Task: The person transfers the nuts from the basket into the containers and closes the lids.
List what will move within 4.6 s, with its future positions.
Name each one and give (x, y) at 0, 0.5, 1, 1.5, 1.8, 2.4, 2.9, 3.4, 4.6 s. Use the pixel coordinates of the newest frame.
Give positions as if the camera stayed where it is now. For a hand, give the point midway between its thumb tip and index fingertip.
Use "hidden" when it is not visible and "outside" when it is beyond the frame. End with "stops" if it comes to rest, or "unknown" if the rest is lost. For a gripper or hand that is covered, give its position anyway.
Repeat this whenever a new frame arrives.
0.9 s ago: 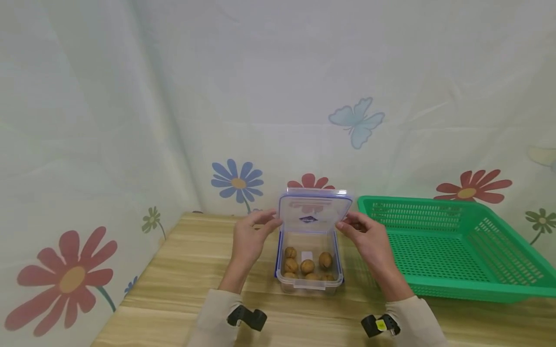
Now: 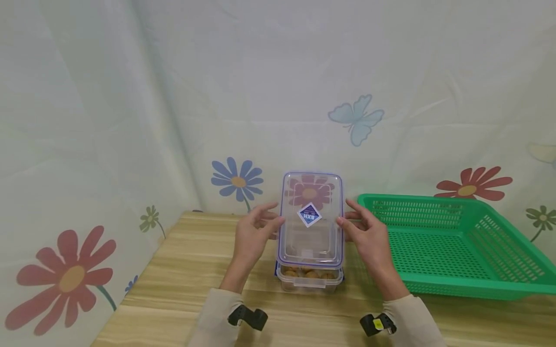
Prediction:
clear plastic lid with blue rim: (311, 220) (310, 228) (309, 238) (309, 241) (307, 243) (303, 245) stops
left hand: (276, 209) (279, 215) (279, 225) (280, 230) (278, 230) (274, 232) (273, 234) stops
right hand: (335, 207) (330, 215) (328, 225) (327, 229) (325, 229) (322, 233) stops

